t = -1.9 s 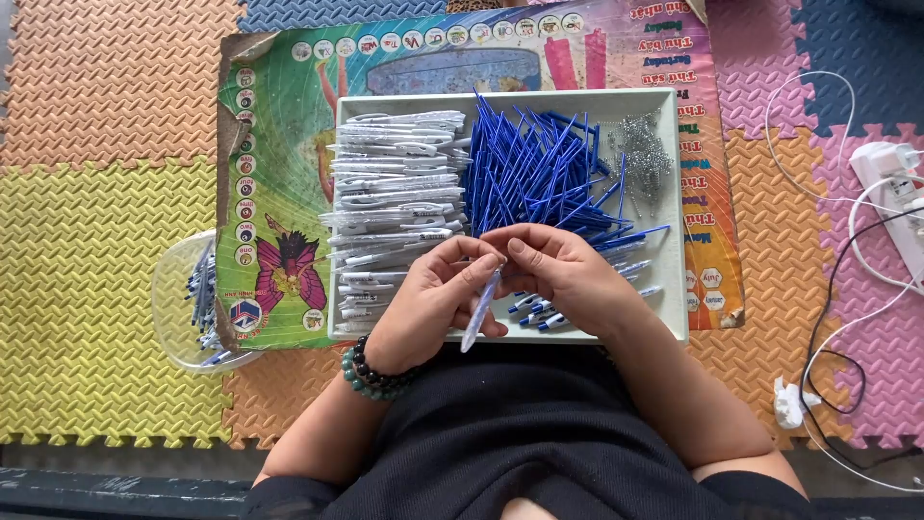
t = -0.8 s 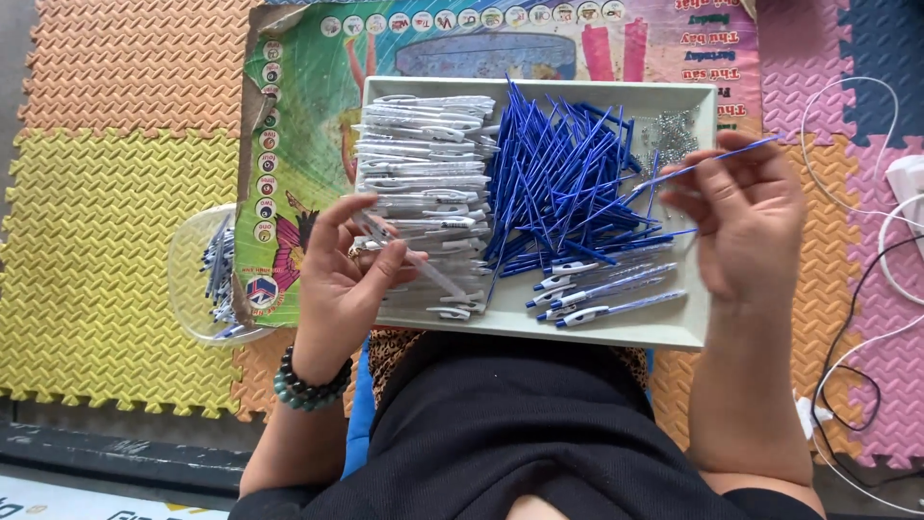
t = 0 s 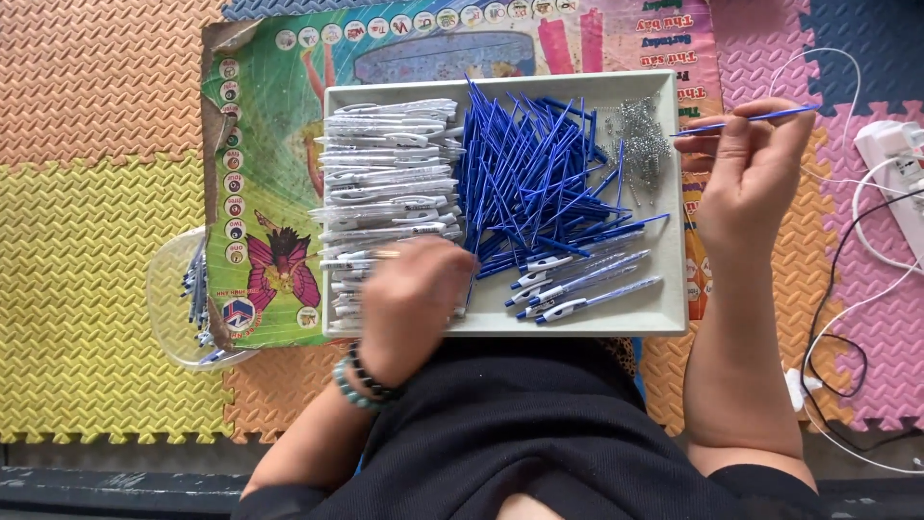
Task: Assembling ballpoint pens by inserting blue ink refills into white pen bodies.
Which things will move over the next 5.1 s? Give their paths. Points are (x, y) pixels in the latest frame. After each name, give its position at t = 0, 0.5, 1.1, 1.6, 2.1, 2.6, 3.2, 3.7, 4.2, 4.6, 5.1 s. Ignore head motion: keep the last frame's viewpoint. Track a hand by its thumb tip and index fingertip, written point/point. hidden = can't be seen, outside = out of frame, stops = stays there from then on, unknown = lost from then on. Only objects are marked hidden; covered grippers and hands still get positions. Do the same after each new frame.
blue ink refill: (745, 120) (735, 135) (709, 163) (577, 269) (571, 276) (562, 293) hidden hidden hidden hidden hidden
white pen body: (598, 300) (599, 300) (562, 289) (506, 264) (507, 264) (506, 260) (503, 287) (494, 318) (487, 334) (479, 353) (429, 232)
blue ink refill: hidden hidden hidden hidden hidden hidden hidden hidden (496, 304) (536, 237) (633, 168)
left hand: (463, 267)/(468, 261) (552, 323)/(541, 314) (546, 301)/(545, 285) (476, 226)/(488, 197) (478, 232)/(490, 199) (485, 236)/(484, 195) (491, 242)/(498, 223) (509, 280)/(520, 264) (493, 268)/(511, 260) (500, 281)/(516, 275) (378, 200)/(378, 177)
right hand: (738, 115)/(746, 111) (684, 146)/(718, 124) (629, 189)/(643, 176) (515, 271)/(526, 260) (508, 265)/(516, 261) (508, 263)/(513, 261) (536, 221)/(550, 172) (574, 180)/(557, 186) (516, 240)/(512, 252) (573, 186)/(542, 196) (643, 163)/(634, 158)

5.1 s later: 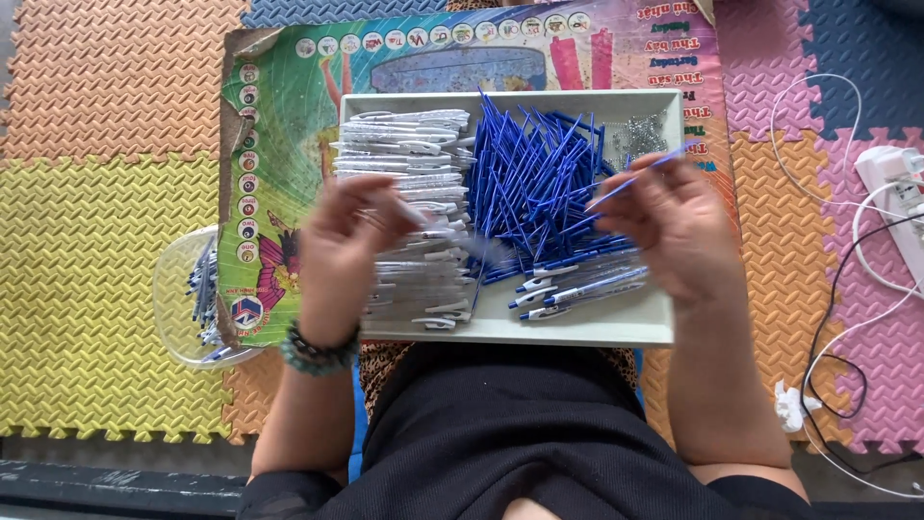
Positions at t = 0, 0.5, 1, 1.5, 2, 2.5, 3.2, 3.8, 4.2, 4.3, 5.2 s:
white pen body: (440, 231) (386, 227) (377, 222) (377, 222) (377, 222) hidden hidden hidden hidden hidden hidden
blue ink refill: (642, 175) (726, 132) (728, 135) (767, 137) (675, 182) (601, 245) (584, 273) (591, 248) (575, 197) hidden hidden
white pen body: hidden hidden hidden (589, 274) (540, 261) (514, 271) (514, 267) (513, 267) (518, 290) (517, 301) (497, 318)
left hand: (391, 198)/(391, 176) (353, 209)/(346, 205) (514, 271)/(514, 266) (560, 290)/(555, 289) (502, 230)/(511, 206) (494, 233)/(501, 194) (496, 240)/(503, 198) (494, 233)/(502, 201) (515, 254)/(528, 230) (519, 266)/(532, 240) (500, 268)/(516, 227)
right hand: (653, 170)/(643, 165) (704, 133)/(714, 129) (712, 132)/(719, 129) (753, 131)/(762, 130) (629, 189)/(623, 199) (535, 250)/(547, 242) (513, 263)/(524, 257) (533, 245)/(540, 226) (538, 227)/(529, 223) (534, 239)/(539, 239) (555, 205)/(553, 204)

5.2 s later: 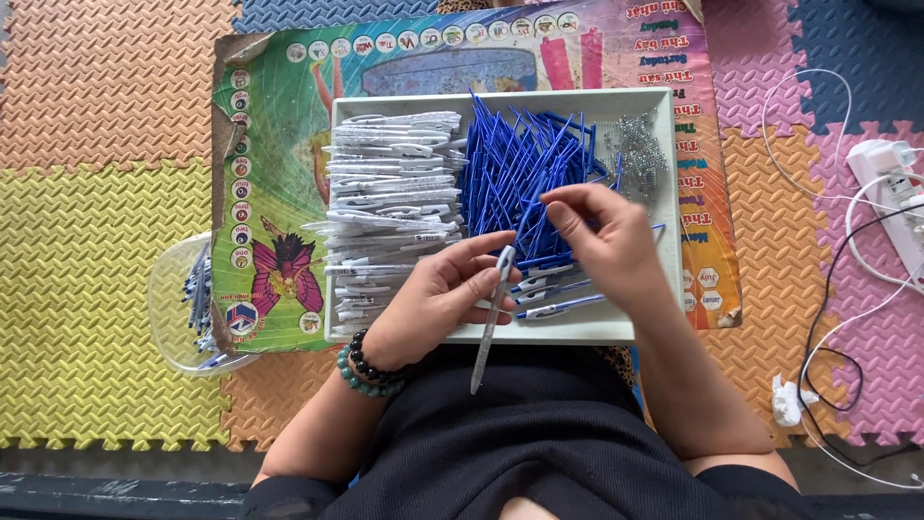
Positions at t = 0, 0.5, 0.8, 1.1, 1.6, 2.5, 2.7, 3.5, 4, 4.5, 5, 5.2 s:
white pen body: (491, 319) (486, 344) (481, 330) (456, 333) (392, 188) (387, 187) hidden hidden hidden hidden hidden hidden
blue ink refill: hidden (522, 248) (525, 242) (530, 233) (705, 134) (713, 147) (729, 161) (575, 251) (573, 267) (553, 296) hidden hidden
white pen body: hidden hidden hidden hidden (580, 303) (580, 299) (572, 308) (511, 275) (510, 277) (508, 275) (501, 289) (507, 303)
left hand: (493, 269)/(509, 228) (493, 275)/(510, 265) (485, 273)/(498, 274) (462, 260)/(477, 256) (356, 192)/(347, 172) (532, 314)/(526, 303) (531, 309)/(527, 302) (486, 236)/(491, 223) (488, 240)/(486, 228) (489, 237)/(481, 226) (499, 241)/(506, 232) (514, 260)/(520, 249)
right hand: (547, 206)/(545, 205) (537, 223)/(528, 223) (535, 228)/(527, 228) (539, 226)/(530, 227) (694, 138)/(694, 134) (700, 154)/(702, 148) (677, 166)/(701, 143) (518, 268)/(530, 260) (513, 273)/(532, 266) (506, 275)/(517, 279) (535, 239)/(546, 178) (518, 246)/(518, 244)

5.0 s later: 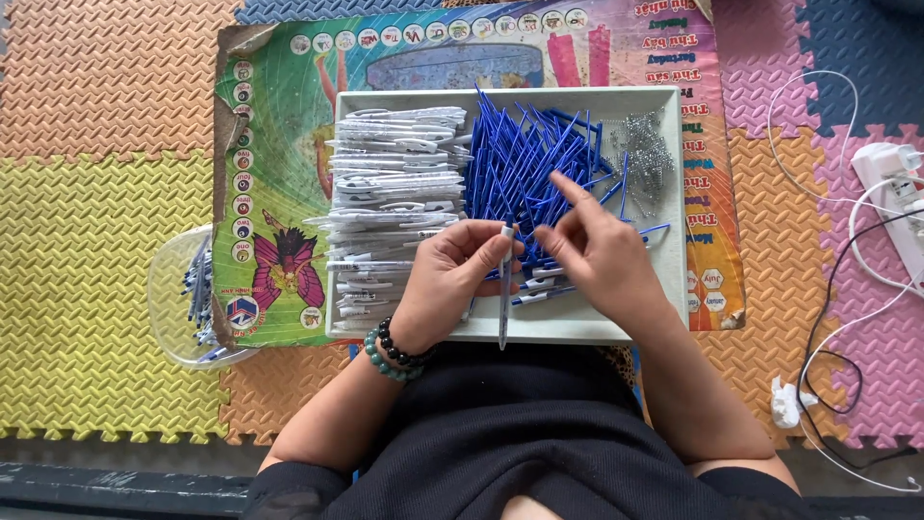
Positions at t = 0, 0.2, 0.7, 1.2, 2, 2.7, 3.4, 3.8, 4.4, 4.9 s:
white pen body: (505, 286) (511, 300) (498, 319) (497, 320) (476, 343) (398, 192) (399, 193) hidden hidden hidden
blue ink refill: hidden hidden hidden (501, 300) (548, 229) (730, 135) (744, 139) (756, 148) (757, 151) (679, 210)
white pen body: hidden hidden hidden hidden hidden hidden hidden hidden (574, 279) (514, 253)
left hand: (504, 237)/(511, 228) (519, 256)/(525, 245) (518, 287)/(528, 261) (500, 250)/(514, 239) (494, 274)/(506, 268) (357, 192)/(342, 173) (285, 177)/(319, 127) (298, 184)/(318, 137) (530, 296)/(526, 289) (515, 251)/(509, 225)
right hand: (541, 235)/(553, 173) (524, 243)/(523, 240) (617, 169)/(596, 172) (548, 215)/(516, 204) (568, 206)/(547, 209) (713, 135)/(716, 135) (727, 138)/(730, 136) (740, 145)/(744, 145) (717, 156)/(734, 146) (615, 210)/(629, 209)

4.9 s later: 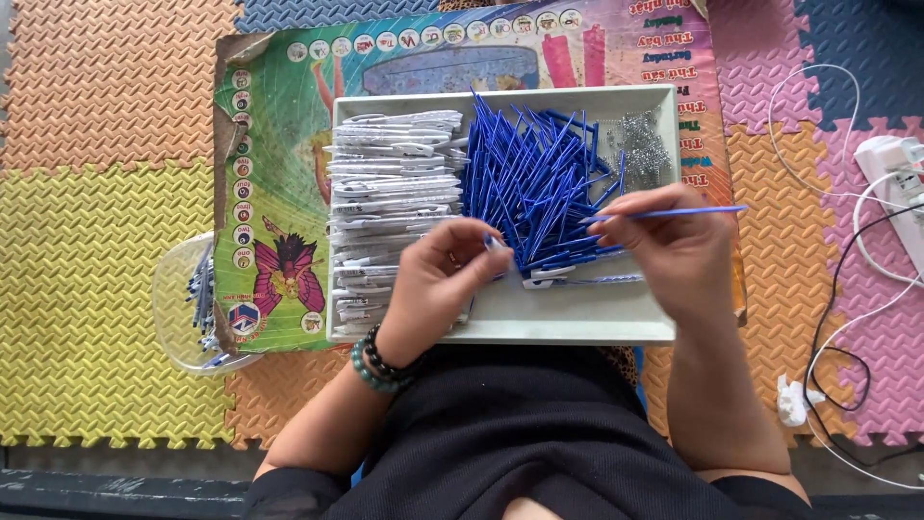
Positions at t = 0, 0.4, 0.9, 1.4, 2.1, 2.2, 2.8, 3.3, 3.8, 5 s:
blue ink refill: (668, 214) (574, 267) (572, 280) (570, 282) (553, 300) (549, 302) (596, 239) (580, 269) (579, 276) (587, 217)
white pen body: (505, 260) (504, 266) (507, 268) (508, 268) (507, 264) (507, 269) (509, 301) (507, 278) (507, 272) (514, 302)
left hand: (507, 258)/(500, 232) (474, 227)/(494, 202) (481, 234)/(499, 205) (490, 238)/(497, 202) (491, 238)/(495, 202) (487, 234)/(493, 203) (514, 261)/(528, 241) (494, 244)/(505, 206) (489, 245)/(498, 203) (512, 259)/(517, 237)
right hand: (606, 215)/(619, 214) (516, 269)/(534, 260) (511, 275)/(524, 269) (513, 266)/(527, 267) (512, 275)/(515, 275) (509, 274)/(507, 270) (538, 223)/(530, 228) (516, 267)/(525, 262) (513, 276)/(530, 271) (538, 231)/(531, 222)

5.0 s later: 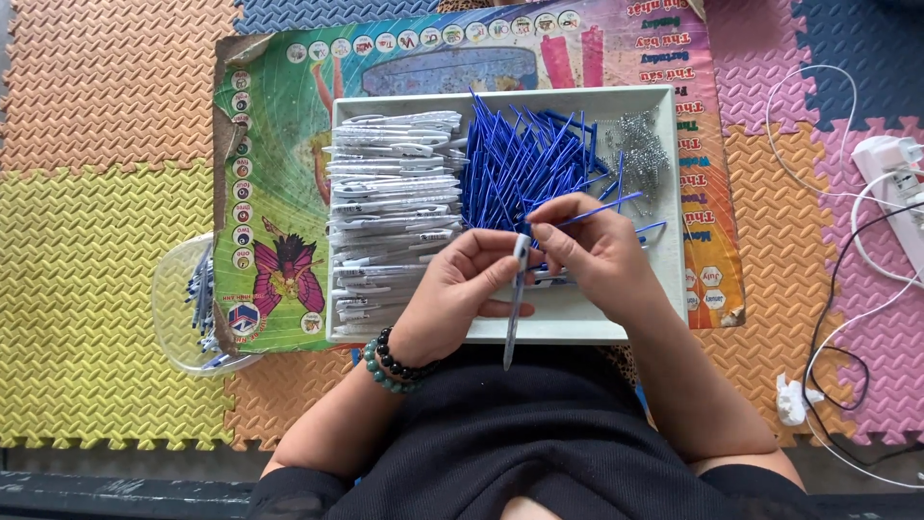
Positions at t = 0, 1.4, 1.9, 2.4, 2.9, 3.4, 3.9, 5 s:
white pen body: (515, 300) (489, 312) (478, 357) (405, 259) (393, 259) stops
blue ink refill: hidden (498, 290) (536, 242) (651, 189) (733, 138) (760, 151) (657, 200) (572, 278)
white pen body: hidden hidden hidden (585, 297) (585, 297) (583, 293) (529, 265) (507, 271)
left hand: (513, 257)/(519, 235) (491, 254)/(508, 250) (489, 282)/(503, 280) (350, 226)/(353, 205) (353, 233)/(345, 228) (533, 306)/(532, 292) (512, 256)/(510, 238) (489, 239)/(489, 220)
right hand: (540, 229)/(533, 220) (528, 237)/(497, 245) (545, 226)/(524, 239) (670, 175)/(648, 184) (707, 130)/(698, 134) (746, 141)/(716, 148) (600, 215)/(610, 212) (509, 269)/(524, 267)

